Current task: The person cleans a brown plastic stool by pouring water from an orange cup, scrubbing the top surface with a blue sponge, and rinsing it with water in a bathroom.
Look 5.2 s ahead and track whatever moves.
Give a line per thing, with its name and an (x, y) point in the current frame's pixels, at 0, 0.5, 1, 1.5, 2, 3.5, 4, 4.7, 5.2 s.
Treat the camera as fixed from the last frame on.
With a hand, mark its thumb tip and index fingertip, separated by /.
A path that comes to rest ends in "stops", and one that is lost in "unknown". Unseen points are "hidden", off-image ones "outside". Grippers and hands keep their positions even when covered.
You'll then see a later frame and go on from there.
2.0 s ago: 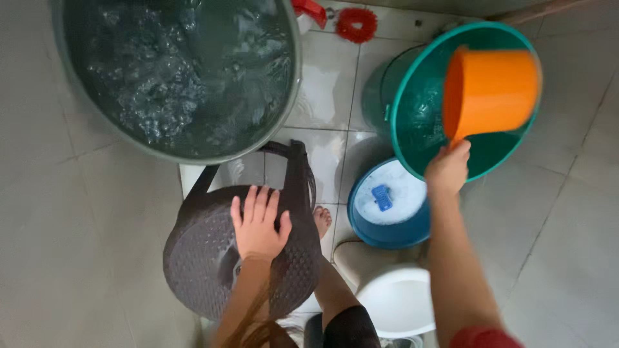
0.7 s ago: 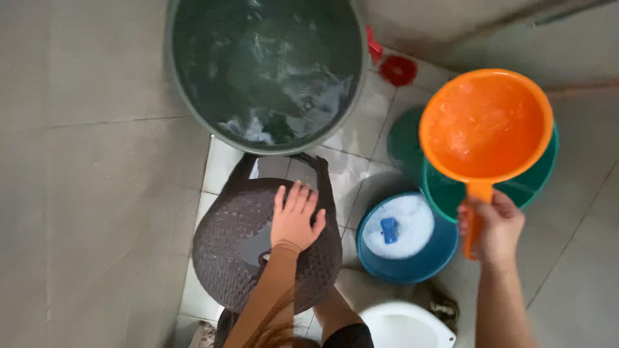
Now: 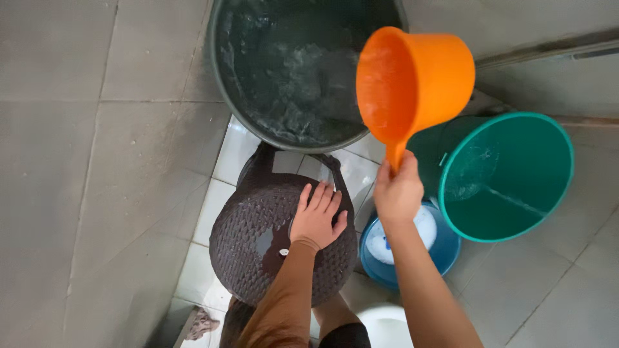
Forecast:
brown plastic stool: (283, 240) (287, 238) (298, 231) (306, 228) (286, 237) (312, 262) (312, 262) (312, 262) (295, 257)
orange plastic dipper cup: (414, 85) (358, 95) (501, 176) (466, 167) (483, 233) (250, 250) (216, 244) (263, 208) (487, 225)
left hand: (344, 213)/(337, 192) (344, 213)/(338, 192) (344, 210)/(340, 190) (346, 209)/(341, 192) (344, 211)/(342, 199) (207, 310)/(219, 286) (164, 332)/(117, 293) (222, 288)/(191, 245) (329, 285)/(327, 225)
right hand: (386, 161)/(399, 152) (366, 167)/(373, 156) (471, 199)/(483, 201) (463, 191)/(461, 191) (469, 302)/(470, 293) (276, 337)/(262, 323) (273, 242)/(261, 233) (269, 303)/(271, 269) (445, 277)/(456, 268)

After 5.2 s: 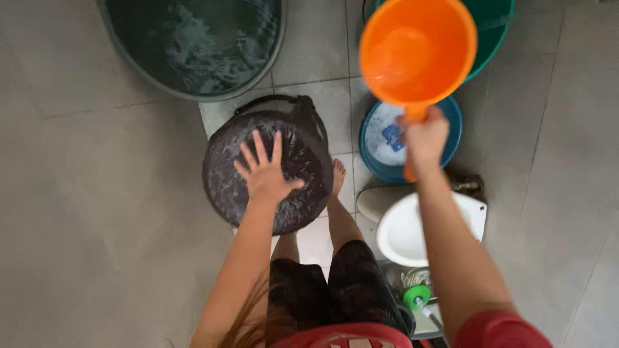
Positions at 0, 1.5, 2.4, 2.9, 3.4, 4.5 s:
brown plastic stool: (268, 171) (275, 190) (273, 198) (272, 198) (266, 206) (267, 205)
orange plastic dipper cup: (418, 52) (403, 51) stops
blue scrub brush: (393, 137) (396, 143) (396, 105) (271, 151) (272, 123) (266, 146)
left hand: (307, 179)/(279, 131) (312, 199)/(293, 159) (309, 193)/(293, 162) (236, 196)/(203, 183) (233, 204)/(206, 181) (227, 197)/(204, 178)
right hand: (400, 119)/(406, 106) (379, 165)/(392, 155) (383, 117)/(391, 110) (275, 198)/(266, 188) (262, 178)/(255, 164) (259, 195)/(249, 183)

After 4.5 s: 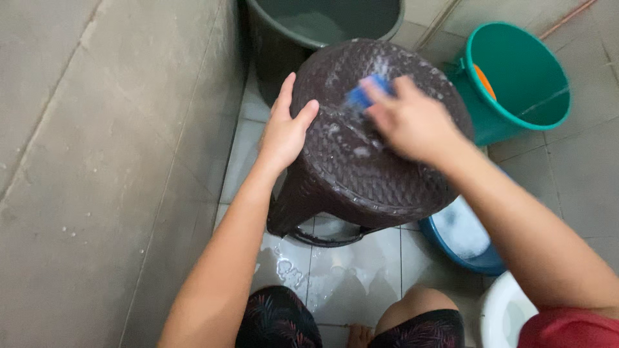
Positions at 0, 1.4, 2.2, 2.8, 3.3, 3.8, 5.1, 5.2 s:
blue scrub brush: (368, 92) (328, 106) (372, 156) (344, 141) (409, 131) (420, 149) (400, 106) (403, 116)
left hand: (316, 104)/(290, 72) (292, 90)/(293, 73) (291, 93)/(291, 75) (310, 98)/(292, 70) stops
right hand: (372, 112)/(367, 82) (334, 132)/(323, 104) (378, 183)/(368, 150) (346, 170)/(337, 138) (414, 153)/(411, 127) (417, 167)/(410, 142) (402, 131)/(394, 108) (400, 135)/(390, 111)

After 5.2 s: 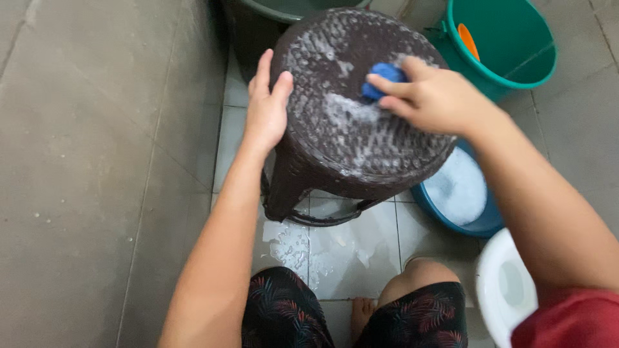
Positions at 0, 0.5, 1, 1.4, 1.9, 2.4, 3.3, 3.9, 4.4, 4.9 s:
brown plastic stool: (364, 103) (361, 106) (368, 106) (361, 109) (365, 107) (360, 105) (362, 107) (369, 108) (364, 112) (372, 84)
blue scrub brush: (383, 81) (356, 9) (288, 44) (315, 22) (401, 160) (327, 141) (431, 94) (444, 55) (465, 122) (438, 136)
left hand: (288, 73)/(268, 46) (292, 77)/(270, 52) (301, 84)/(270, 59) (265, 72)/(268, 61) (294, 83)/(266, 51) (293, 86)/(270, 50) (292, 83)/(269, 53) (338, 117)/(266, 74) (318, 99)/(287, 32) (383, 114)/(373, 62)
right hand: (381, 102)/(369, 78) (351, 30)/(348, 3) (305, 60)/(297, 44) (311, 43)/(300, 22) (405, 189)/(385, 156) (335, 172)/(319, 140) (415, 114)/(413, 87) (450, 42)/(446, 31) (480, 102)/(464, 98) (458, 128)/(453, 128)

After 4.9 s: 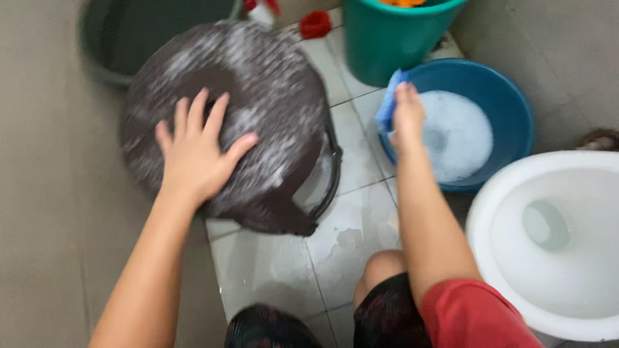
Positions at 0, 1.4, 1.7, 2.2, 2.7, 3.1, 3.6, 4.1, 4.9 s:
brown plastic stool: (227, 121) (222, 125) (223, 127) (222, 128) (212, 133) (207, 134) stops
blue scrub brush: (391, 102) (258, 70) (227, 110) (238, 45) (203, 48) (193, 61) (188, 123) (162, 114) (125, 121)
left hand: (253, 143)/(221, 99) (181, 135)/(161, 117) (172, 147)/(146, 125) (177, 145)/(151, 125) (175, 147)/(148, 126) (172, 148)/(145, 127) (162, 151)/(139, 129) (156, 155)/(121, 148) (159, 155)/(127, 145)
right hand: (404, 86)/(406, 84) (260, 95)/(245, 61) (239, 131)/(220, 107) (236, 69)/(225, 44) (207, 75)/(191, 51) (199, 80)/(182, 58) (210, 125)/(193, 115) (183, 125)/(166, 107) (142, 121)/(119, 104)

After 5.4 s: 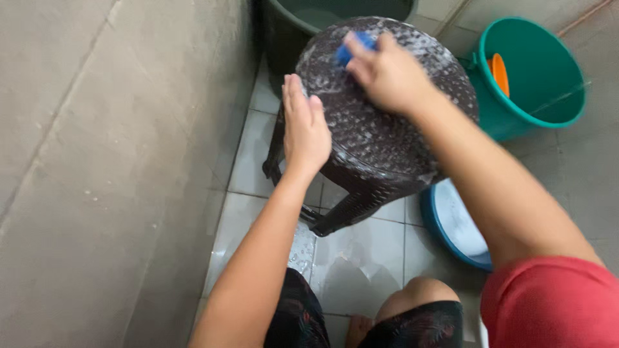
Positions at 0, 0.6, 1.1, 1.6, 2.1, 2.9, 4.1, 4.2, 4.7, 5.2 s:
brown plastic stool: (382, 111) (384, 115) (387, 118) (389, 118) (390, 119) (389, 116) (393, 113) (393, 117) stops
blue scrub brush: (355, 48) (450, 91) (455, 124) (416, 148) (385, 148) (471, 114) (358, 129) (388, 111) (467, 67) (314, 30)
left hand: (315, 98)/(293, 76) (324, 97)/(319, 69) (325, 98)/(324, 73) (324, 99)/(322, 75) (326, 99)/(323, 73) (327, 102)/(324, 77) (327, 100)/(323, 74) (328, 101)/(323, 76) (338, 96)/(319, 68) (332, 94)/(313, 67)
right hand: (343, 73)/(338, 41) (440, 106)/(442, 81) (444, 140)/(443, 113) (414, 169)/(409, 138) (386, 174)/(382, 143) (454, 130)/(458, 104) (369, 144)/(367, 117) (375, 137)/(373, 109) (450, 77)/(460, 53) (323, 42)/(321, 17)

